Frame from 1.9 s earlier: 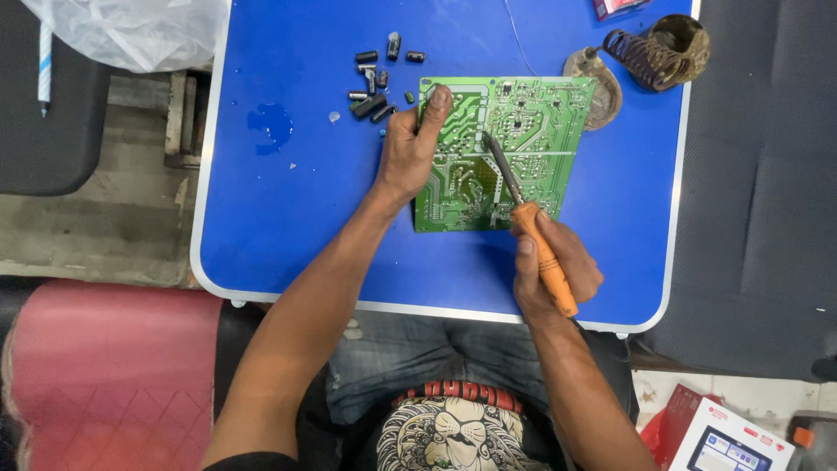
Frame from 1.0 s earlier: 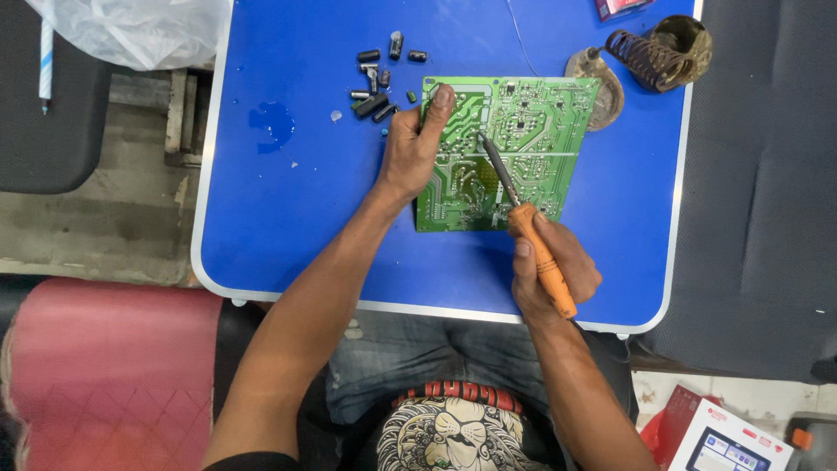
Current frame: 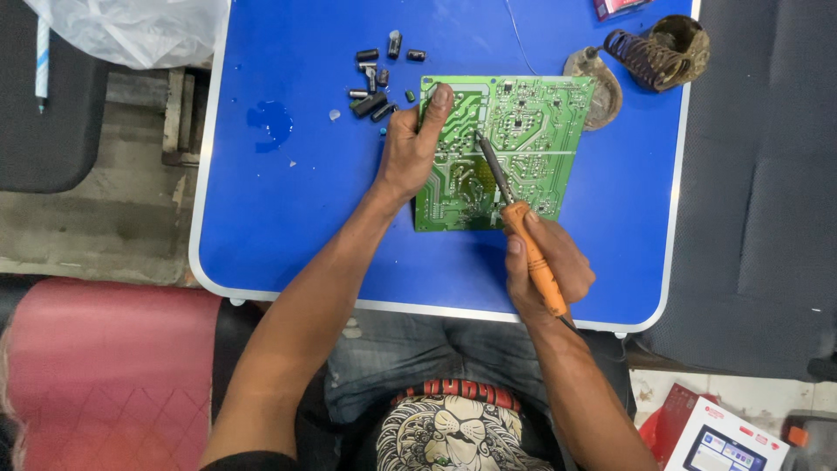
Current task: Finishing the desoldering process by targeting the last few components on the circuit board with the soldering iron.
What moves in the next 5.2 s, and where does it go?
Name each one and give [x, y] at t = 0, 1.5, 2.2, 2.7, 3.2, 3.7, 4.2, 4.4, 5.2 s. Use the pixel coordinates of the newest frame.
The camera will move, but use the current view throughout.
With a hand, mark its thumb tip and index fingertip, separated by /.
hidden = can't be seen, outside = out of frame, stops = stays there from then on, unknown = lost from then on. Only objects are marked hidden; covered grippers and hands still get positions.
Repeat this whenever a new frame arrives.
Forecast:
right hand: [518, 238]/[529, 220] [529, 233]/[541, 212] [529, 235]/[541, 212] [534, 232]/[545, 210] [528, 236]/[541, 215] [526, 240]/[538, 220] [525, 240]/[534, 220] [535, 239]/[548, 219] [524, 243]/[532, 223]

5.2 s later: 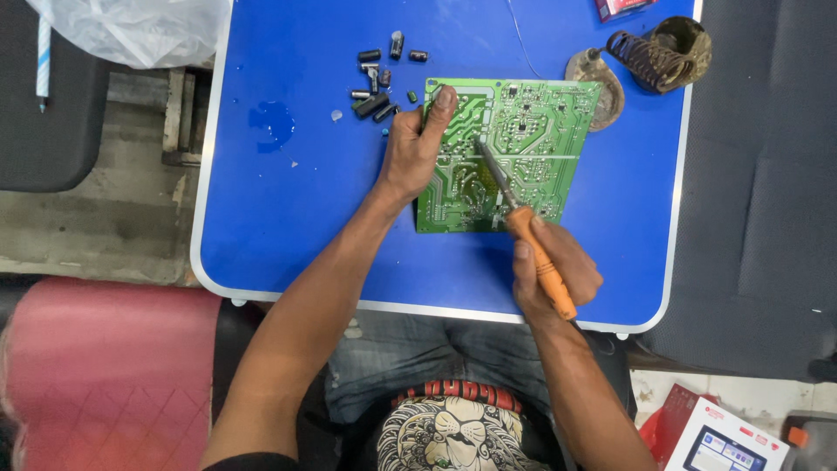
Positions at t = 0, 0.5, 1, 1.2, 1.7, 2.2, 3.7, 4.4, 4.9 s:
orange-handled soldering iron: [524, 226] [530, 223] [529, 223] [535, 224] [530, 220] [533, 222] [578, 225] [753, 157] [719, 95]
right hand: [526, 244]/[534, 225] [530, 242]/[542, 223] [531, 239]/[542, 221] [534, 238]/[546, 216] [527, 234]/[541, 214] [530, 235]/[543, 215] [587, 245]/[600, 224] [778, 163]/[775, 167] [730, 81]/[727, 101]

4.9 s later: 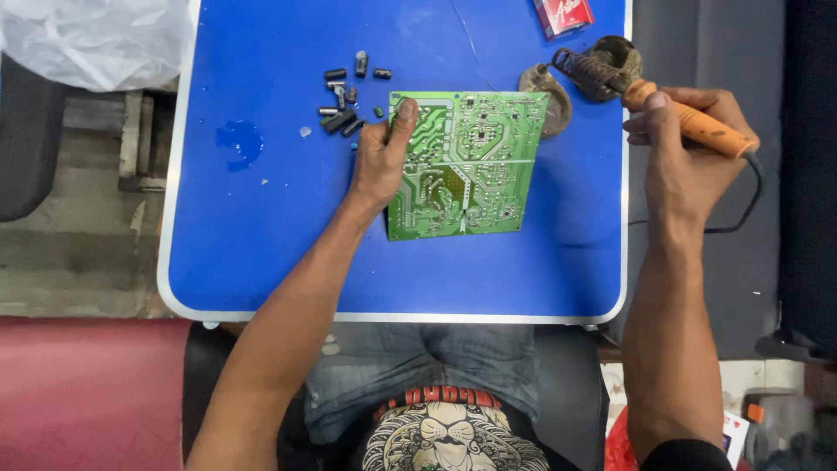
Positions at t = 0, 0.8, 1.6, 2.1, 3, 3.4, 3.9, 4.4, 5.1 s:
green and tan circuit board: [464, 164] [466, 163] [470, 167] [468, 168] [460, 181] stops
orange-handled soldering iron: [651, 101] [626, 107] stops
left hand: [412, 113]/[400, 158] [418, 103]/[403, 158] [371, 92]/[421, 132] [431, 163]/[427, 151] [380, 217]/[378, 209] [370, 227]/[367, 220] [370, 223]/[367, 218] [371, 223]/[368, 220] [435, 178]/[431, 177]
right hand: [658, 88]/[658, 105] [614, 141]/[633, 129] [542, 173]/[536, 161] [544, 170]/[535, 161] [537, 173]/[530, 165] stops

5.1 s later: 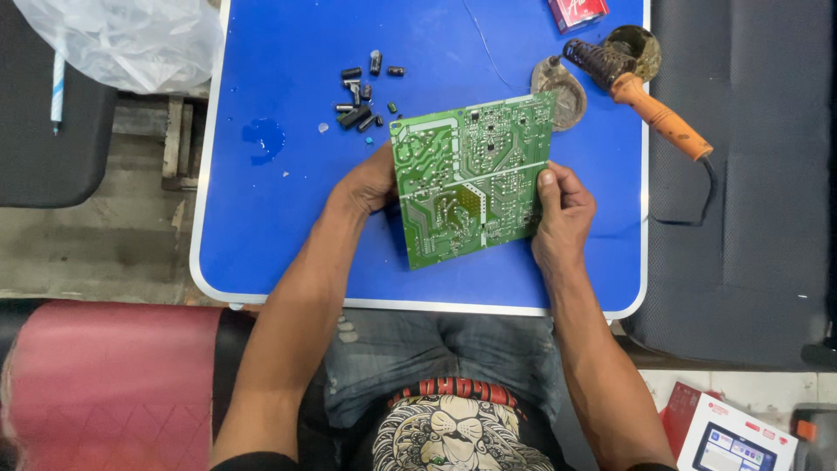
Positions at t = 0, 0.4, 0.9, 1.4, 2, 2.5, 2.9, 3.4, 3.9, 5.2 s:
green and tan circuit board: [472, 179] [467, 189] [517, 196] [489, 199] [461, 187] [454, 187] stops
small blue capacitor: hidden hidden [490, 162] [490, 162] [490, 162] [473, 154] [469, 160] hidden hidden hidden
left hand: [441, 172]/[437, 171] [451, 172]/[447, 174] [455, 166]/[423, 130] [426, 174]/[414, 155] [415, 144]/[415, 139] [415, 137]/[417, 134] [413, 140]/[415, 135] [413, 140]/[385, 152] stops
right hand: [549, 172]/[542, 164] [516, 176]/[515, 151] [478, 221]/[460, 230] [441, 235]/[447, 239] [463, 289]/[453, 270] [481, 157]/[478, 151] [479, 163]/[474, 158] [480, 164]/[479, 159] [480, 166]/[483, 159] [499, 153]/[486, 149]

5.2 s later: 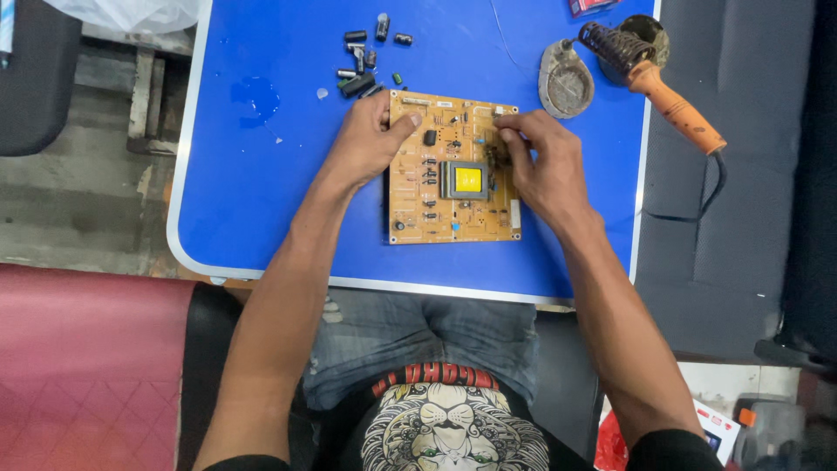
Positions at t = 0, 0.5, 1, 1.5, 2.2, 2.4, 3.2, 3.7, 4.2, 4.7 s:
green and tan circuit board: [455, 167] [455, 168] [454, 168] [458, 169] [459, 166] [460, 168] [460, 168] [464, 168] [472, 171] [474, 171]
small blue capacitor: hidden [478, 140] [489, 132] [500, 125] [536, 134] [539, 143] [543, 160] [534, 180] [547, 191] [541, 187]
left hand: [418, 113]/[387, 124] [419, 115]/[386, 123] [418, 117]/[389, 126] [405, 122]/[407, 115] [422, 118]/[423, 106] [425, 117]/[428, 103] [417, 121]/[426, 109] [417, 121]/[426, 107] [421, 129]/[430, 119] [431, 132]/[441, 115]
right hand: [509, 131]/[496, 126] [489, 138]/[488, 138] [485, 138]/[486, 140] [503, 129]/[502, 122] [536, 138]/[530, 129] [539, 151]/[533, 138] [545, 170]/[544, 157] [538, 183]/[534, 177] [547, 195]/[544, 190] [542, 193]/[541, 188]

